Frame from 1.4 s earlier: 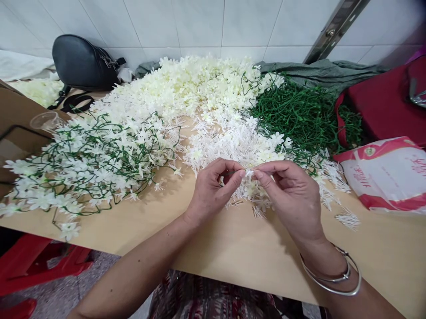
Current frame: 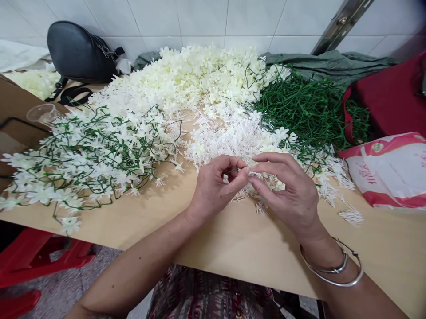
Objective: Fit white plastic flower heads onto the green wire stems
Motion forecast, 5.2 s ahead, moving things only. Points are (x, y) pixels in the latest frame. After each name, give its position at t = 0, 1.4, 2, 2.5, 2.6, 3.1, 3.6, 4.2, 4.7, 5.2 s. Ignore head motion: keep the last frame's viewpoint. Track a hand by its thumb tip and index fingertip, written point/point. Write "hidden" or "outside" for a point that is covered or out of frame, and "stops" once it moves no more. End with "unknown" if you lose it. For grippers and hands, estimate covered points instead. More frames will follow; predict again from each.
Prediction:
green wire stem: hidden (257, 169) (244, 166) (246, 173) (247, 172) (241, 170) (244, 165) (250, 181) (246, 199) (250, 164)
thin white plastic stamen: hidden (262, 169) (264, 168) (263, 171) (263, 172) (264, 169) (266, 169) (256, 176) (274, 160) (269, 163)
left hand: (249, 170)/(243, 174) (260, 173)/(251, 176) (250, 167)/(253, 168) (253, 173)/(252, 175) (255, 171)/(253, 174) (260, 168)/(252, 173) (255, 173)/(253, 164) (244, 177)/(245, 180) (253, 188)/(255, 183) (248, 161)/(249, 170)
right hand: (251, 175)/(248, 173) (260, 168)/(260, 176) (257, 170)/(261, 169) (257, 174)/(264, 171) (257, 175)/(262, 171) (255, 172)/(257, 173) (258, 170)/(258, 172) (255, 177)/(249, 183) (266, 161)/(270, 163) (262, 163)/(265, 164)

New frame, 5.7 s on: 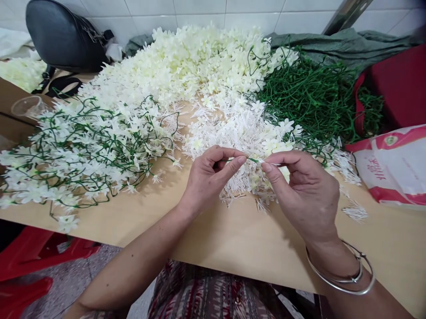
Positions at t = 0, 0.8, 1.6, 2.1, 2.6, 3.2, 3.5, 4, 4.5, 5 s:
green wire stem: (245, 159) (240, 161) (242, 168) (240, 168) (239, 166) (239, 167) (240, 168) (224, 154) (232, 162) (235, 168)
thin white plastic stamen: (270, 164) (270, 165) (266, 165) (263, 165) (265, 164) (262, 165) (264, 165) (266, 151) (261, 157) (267, 161)
left hand: (247, 159)/(244, 163) (248, 162)/(249, 163) (260, 165)/(252, 170) (256, 164)/(251, 170) (255, 160)/(247, 170) (258, 164)/(247, 172) (258, 162)/(249, 170) (234, 145)/(236, 144) (239, 147)/(233, 137) (247, 165)/(249, 162)
right hand: (265, 165)/(266, 167) (265, 167)/(266, 168) (256, 166)/(259, 167) (254, 166)/(256, 169) (255, 166)/(258, 164) (253, 165)/(257, 168) (254, 166)/(260, 164) (266, 157)/(263, 153) (265, 159)/(252, 156) (260, 162)/(257, 154)

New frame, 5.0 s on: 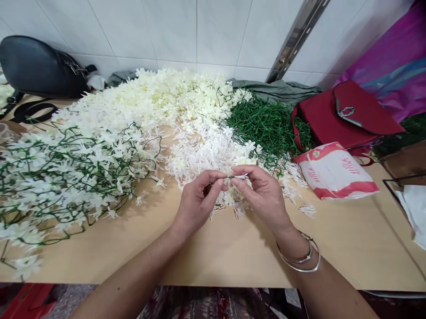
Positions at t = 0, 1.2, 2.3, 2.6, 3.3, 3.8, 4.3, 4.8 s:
green wire stem: (214, 184) hidden (228, 210) stops
white plastic flower head: hidden hidden hidden (241, 141) (237, 179) (245, 186) (247, 185) (251, 187)
thin white plastic stamen: (238, 177) (274, 158) (274, 167) (274, 168) (250, 183) (250, 185) (254, 186) (256, 185)
left hand: (223, 181)/(225, 179) (229, 200)/(228, 195) (244, 149)/(245, 146) (241, 143)/(243, 143) (231, 176)/(234, 175) (247, 187)/(245, 185) (242, 190)/(246, 184) (250, 197)/(253, 184)
right hand: (233, 178)/(230, 171) (269, 156)/(269, 155) (268, 166)/(265, 164) (269, 168)/(265, 165) (251, 186)/(252, 186) (249, 188)/(250, 191) (247, 188)/(256, 174) (247, 185)/(252, 184)

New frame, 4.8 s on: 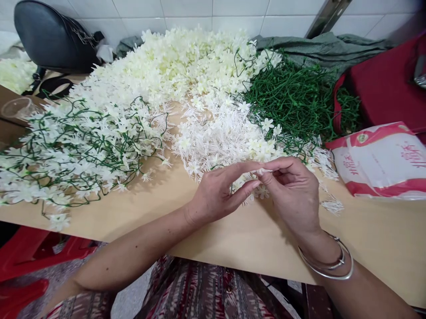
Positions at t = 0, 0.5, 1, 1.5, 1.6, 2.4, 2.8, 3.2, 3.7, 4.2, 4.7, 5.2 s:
green wire stem: (229, 195) (229, 195) (229, 195) (229, 195) (229, 195) (229, 195) (229, 185) (219, 175) (206, 201) (200, 203) (206, 204) (207, 208)
white plastic flower head: (260, 173) (258, 171) (268, 166) (276, 159) (275, 158) (274, 159) (274, 160) (264, 167) (259, 171) (244, 190) (234, 199) (233, 200)
thin white plastic stamen: (268, 171) (265, 173) (275, 165) (283, 158) (282, 157) (281, 157) (281, 158) (272, 164) (267, 169) (250, 186) (240, 193) (239, 194)
left hand: (258, 184)/(263, 169) (256, 179)/(254, 174) (233, 157)/(240, 151) (232, 177)/(238, 181) (233, 183)/(234, 189) (234, 172)/(243, 175) (242, 175)/(239, 177) (225, 171)/(226, 173) (220, 177)/(214, 182) (229, 191)/(227, 193) (223, 197)/(225, 196) (225, 202)/(227, 203)
right hand: (257, 170)/(263, 169) (255, 172)/(261, 174) (262, 167)/(270, 162) (270, 159)/(275, 157) (269, 159)/(274, 157) (268, 160)/(274, 157) (268, 158)/(274, 156) (263, 165)/(266, 162) (257, 171)/(260, 167) (242, 191)/(244, 187) (230, 197)/(232, 196) (229, 198)/(233, 198)

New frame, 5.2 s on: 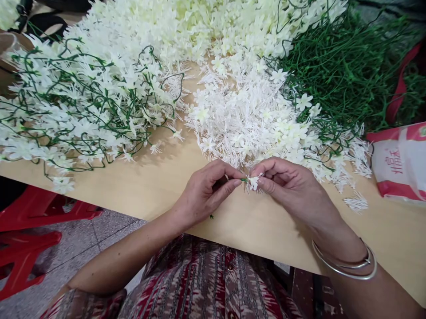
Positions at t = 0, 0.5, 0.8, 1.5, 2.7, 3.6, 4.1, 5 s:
green wire stem: (223, 188) (237, 184) (237, 186) (224, 192) (230, 188) (201, 199) stops
white plastic flower head: (254, 183) (251, 187) (249, 188) (246, 185) (252, 188) (244, 180) stops
white plastic flower head: hidden hidden hidden hidden hidden (254, 156) (230, 144) (252, 153)
thin white plastic stamen: (260, 176) (257, 181) (254, 181) (252, 179) hidden hidden hidden hidden
left hand: (243, 184)/(244, 185) (243, 186)/(243, 188) (243, 187)/(241, 191) (242, 185)/(239, 187) (243, 189)/(242, 190) (256, 154)/(259, 150) (236, 138)/(223, 142) (254, 149)/(246, 154)
right hand: (249, 180)/(251, 180) (246, 185)/(253, 186) (244, 187)/(252, 188) (242, 184)/(247, 183) (257, 175)/(261, 171) (257, 156)/(255, 151) (254, 161)/(248, 163) (265, 161)/(265, 164)

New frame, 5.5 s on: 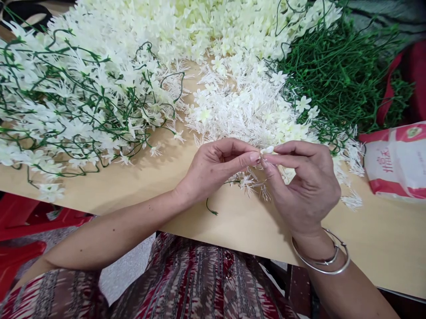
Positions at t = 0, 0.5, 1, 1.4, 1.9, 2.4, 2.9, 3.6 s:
green wire stem: (207, 202) (207, 202) (207, 202) (207, 202) (243, 178) (207, 172) (229, 197) (229, 183)
white plastic flower head: (246, 182) (246, 182) (246, 182) (246, 182) (268, 199) (245, 187) (244, 199) (242, 213)
white plastic flower head: (266, 152) (266, 153) (275, 158) (286, 153) (290, 153) (281, 219) (269, 170) (274, 164)
left hand: (268, 157)/(260, 160) (274, 163)/(262, 160) (267, 166)/(269, 162) (230, 215)/(237, 210) (234, 205)/(237, 207) (224, 142)/(228, 130) (250, 181)/(246, 178) (259, 168)/(250, 166)
right hand: (264, 163)/(260, 159) (262, 159)/(263, 159) (267, 158)/(281, 151) (281, 155)/(291, 154) (285, 153)/(298, 155) (261, 219)/(272, 222) (264, 175)/(275, 171) (268, 167)/(281, 162)

